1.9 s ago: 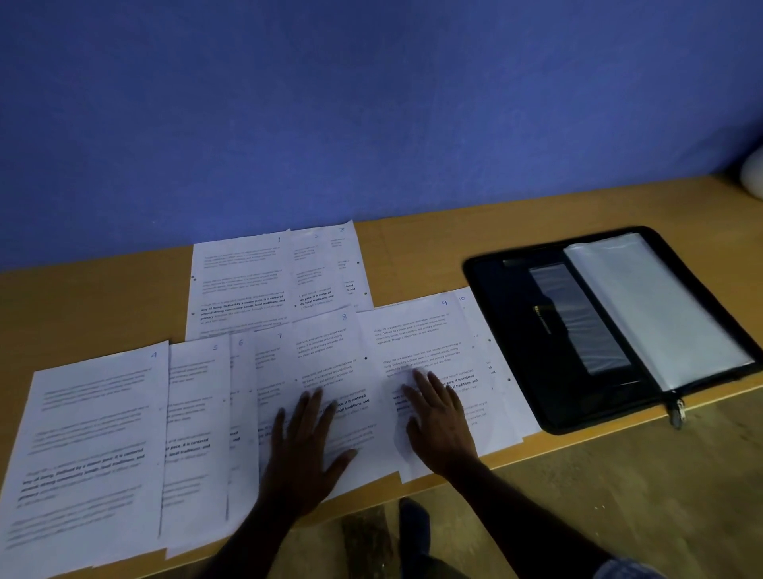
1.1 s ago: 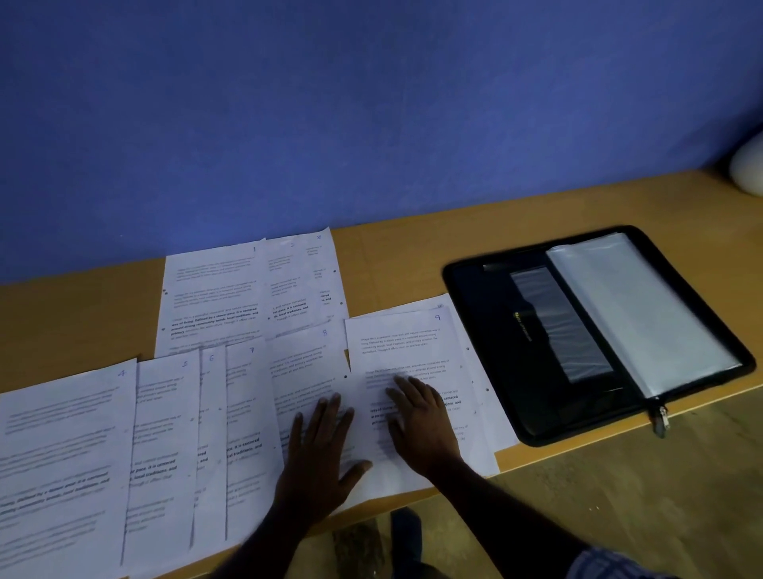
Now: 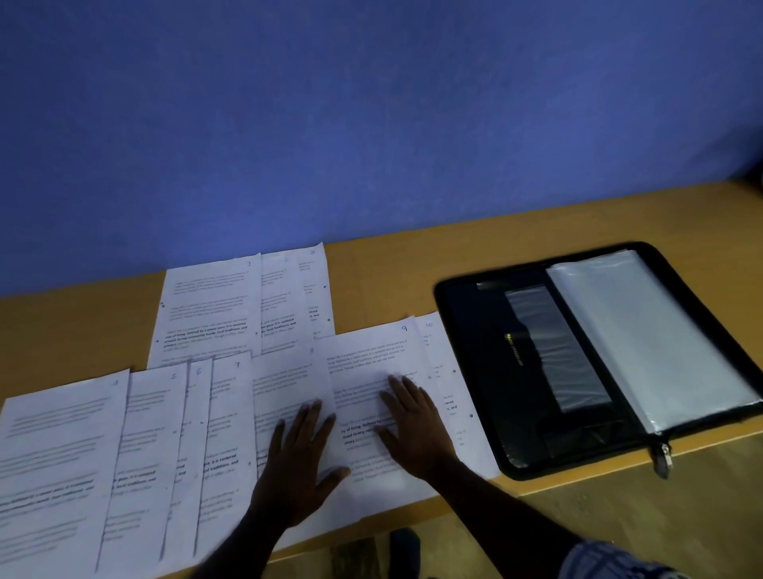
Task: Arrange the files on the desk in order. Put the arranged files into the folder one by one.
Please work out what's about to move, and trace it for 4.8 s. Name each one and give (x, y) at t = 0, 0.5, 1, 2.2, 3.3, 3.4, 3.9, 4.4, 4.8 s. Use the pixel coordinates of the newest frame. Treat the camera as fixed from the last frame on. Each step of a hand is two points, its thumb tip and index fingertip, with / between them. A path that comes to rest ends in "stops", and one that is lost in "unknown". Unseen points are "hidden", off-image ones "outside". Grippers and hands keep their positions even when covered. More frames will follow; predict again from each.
printed sheet numbered 1: (207, 324) (207, 324) (207, 324) (205, 294) (302, 319) (318, 328) (412, 364) (479, 357) (520, 347)
left hand: (346, 468)/(330, 420) (301, 439)/(282, 397) (218, 381)/(203, 353) (201, 364)/(193, 344) (249, 340)/(253, 322) (264, 349)/(267, 329) (365, 391)/(367, 369) (439, 363)/(444, 342) (479, 344)/(480, 324)
right hand: (375, 421)/(382, 383) (359, 401)/(367, 360) (279, 350)/(287, 326) (253, 308)/(252, 311) (350, 339)/(351, 340) (366, 348)/(366, 348) (467, 378)/(464, 376) (532, 369)/(528, 369) (578, 341)/(579, 345)

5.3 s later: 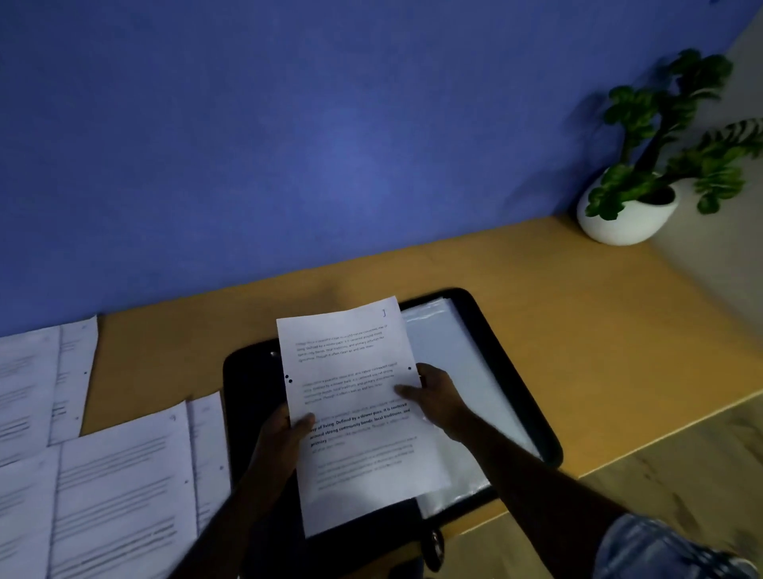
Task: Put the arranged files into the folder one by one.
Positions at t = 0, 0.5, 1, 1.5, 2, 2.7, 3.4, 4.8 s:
printed sheet numbered 1: (360, 408) (404, 371) (435, 317) (429, 259) (414, 227) (392, 219) (388, 216) (395, 253)
clear plastic sleeve: (467, 388) (467, 388) (467, 388) (467, 388) (467, 388) (442, 399) (442, 394) (448, 388)
left hand: (310, 420)/(314, 400) (326, 391)/(328, 377) (366, 363)/(353, 342) (383, 361)/(376, 337) (389, 349)/(386, 343) (387, 345)/(396, 342) (403, 346)/(401, 341) (343, 302)/(340, 295)
right hand: (398, 388)/(397, 381) (437, 358)/(436, 351) (466, 311)/(454, 308) (461, 261)/(451, 247) (447, 240)/(440, 228) (427, 241)/(420, 231) (421, 240)/(416, 227) (429, 251)/(424, 241)

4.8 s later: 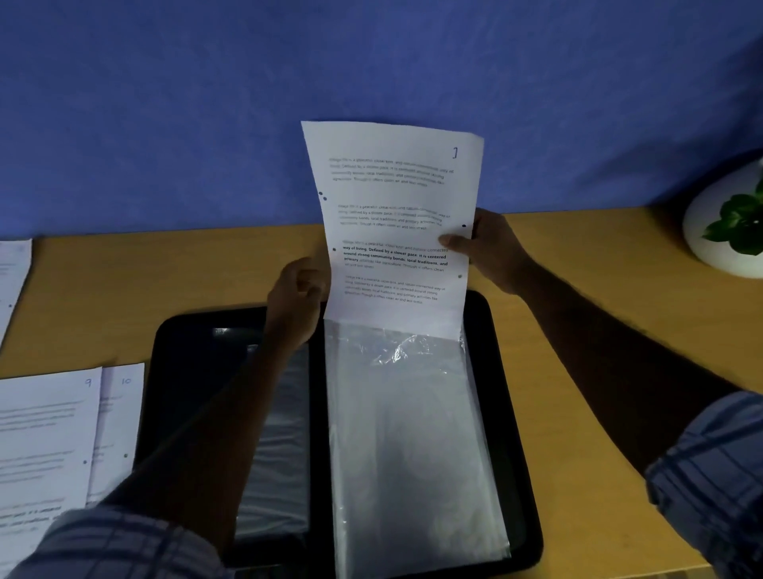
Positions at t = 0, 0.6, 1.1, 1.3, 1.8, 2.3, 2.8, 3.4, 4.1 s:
printed sheet numbered 1: (395, 233) (407, 229) (396, 237) (391, 245) (391, 264) (391, 259) (391, 262) (395, 277) (390, 288)
left hand: (314, 283)/(315, 272) (343, 302)/(335, 290) (333, 287)/(314, 262) (316, 291)/(303, 270) (324, 289)/(314, 269) (330, 277)/(330, 270) (461, 443)/(454, 395) (485, 475)/(467, 407) (431, 426)/(407, 371)
right hand: (440, 241)/(438, 223) (448, 240)/(446, 221) (437, 246)/(433, 226) (430, 249)/(426, 229) (424, 258)/(422, 247) (431, 243)/(422, 234) (425, 256)/(421, 242) (431, 275)/(425, 257) (426, 280)/(416, 264)

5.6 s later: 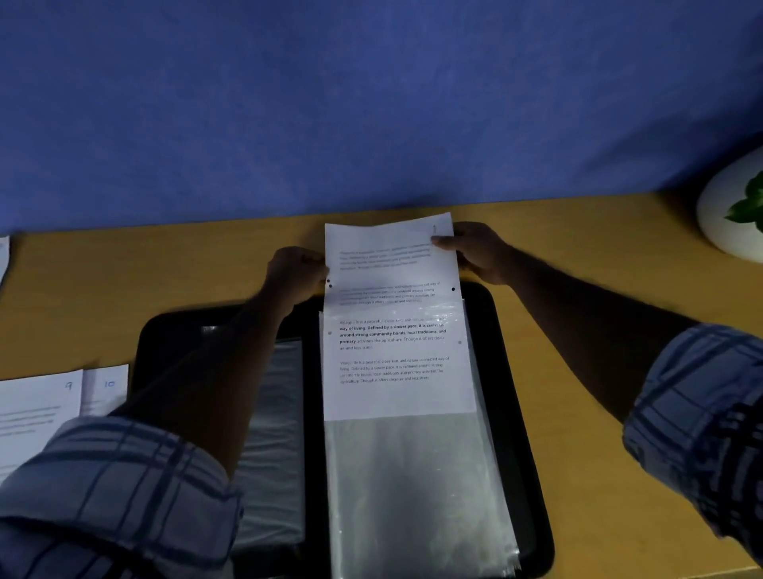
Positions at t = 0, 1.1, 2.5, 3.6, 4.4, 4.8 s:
printed sheet numbered 1: (395, 318) (396, 378) (398, 412) (398, 415) (398, 422) (408, 424)
left hand: (326, 273)/(330, 271) (335, 296)/(335, 278) (342, 306)/(341, 307) (376, 308)/(370, 308) (352, 326)/(341, 296) (372, 371)/(349, 329)
right hand: (432, 245)/(430, 238) (432, 291)/(431, 277) (446, 303)/(455, 297) (450, 334)/(455, 315) (404, 291)/(401, 288) (396, 307)/(395, 306)

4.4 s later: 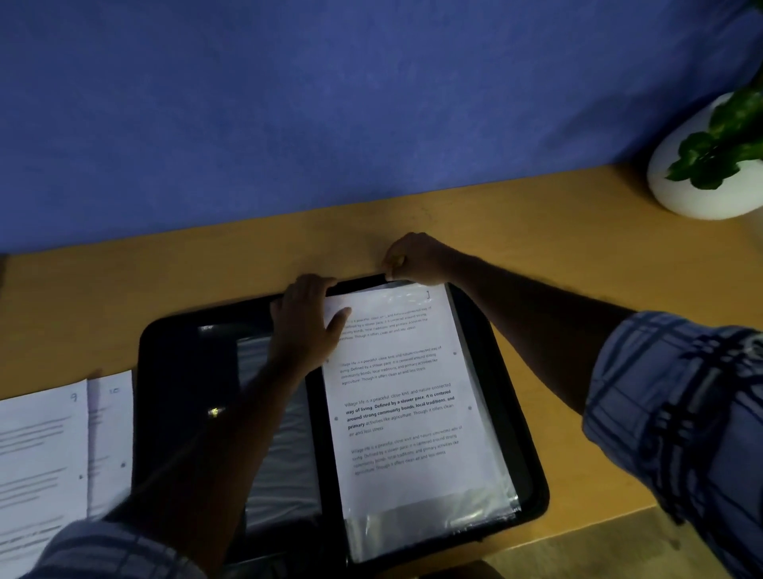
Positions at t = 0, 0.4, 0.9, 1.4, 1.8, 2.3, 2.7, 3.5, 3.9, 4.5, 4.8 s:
printed sheet numbered 1: (397, 394) (406, 397) (405, 395) (404, 397) (406, 407) (407, 414) (407, 414) (387, 422) (274, 463) (245, 448) (248, 430)
clear plastic sleeve: (408, 414) (408, 414) (408, 414) (408, 414) (408, 414) (408, 414) (408, 414) (383, 433) (262, 481) (243, 454) (249, 431)
left hand: (345, 311)/(333, 285) (368, 352)/(343, 316) (365, 351)/(334, 314) (362, 372)/(335, 334) (363, 373)/(337, 337) (369, 379)/(344, 342) (377, 387)/(353, 345) (337, 427)/(330, 420) (233, 420)/(244, 419) (148, 490)/(139, 465) (145, 515)/(130, 481)
right hand: (391, 275)/(388, 272) (385, 291)/(384, 290) (374, 291)/(373, 285) (360, 306)/(362, 293) (365, 325)/(357, 288) (396, 257)/(393, 257) (444, 332)/(471, 331) (429, 381)/(440, 383) (238, 460)/(236, 437) (242, 546)/(268, 462) (241, 533)/(253, 460)

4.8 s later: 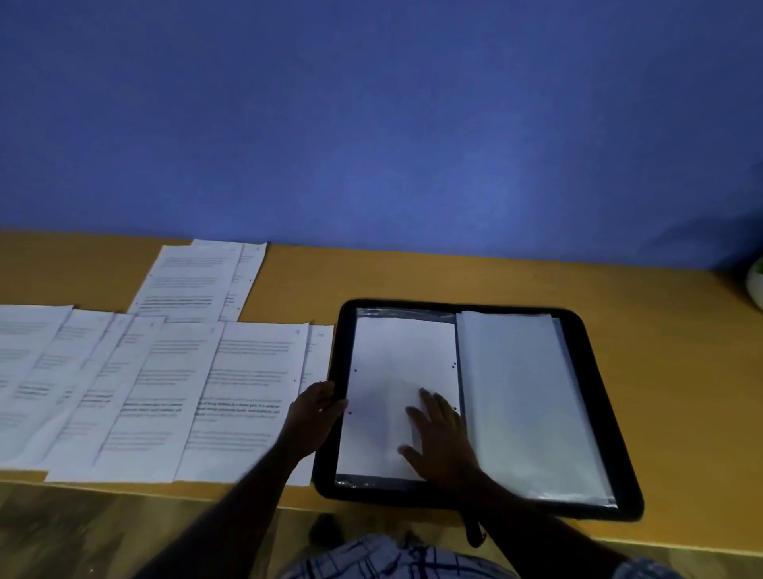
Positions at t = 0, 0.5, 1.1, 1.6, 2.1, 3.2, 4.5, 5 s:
printed sheet numbered 2: (186, 286) (186, 286) (186, 286) (210, 300) (211, 284) (334, 310) (479, 358) (553, 333)
left hand: (349, 405)/(333, 388) (275, 401)/(271, 382) (178, 337)/(177, 322) (185, 331)/(185, 302) (182, 326)/(184, 303) (258, 291)/(264, 286) (420, 338)/(426, 339) (487, 380)/(483, 343)
right hand: (399, 443)/(409, 402) (314, 402)/(330, 369) (211, 322)/(231, 308) (210, 293)/(234, 283) (212, 282)/(211, 283) (351, 309)/(349, 305) (521, 348)/(522, 343) (595, 326)/(592, 324)

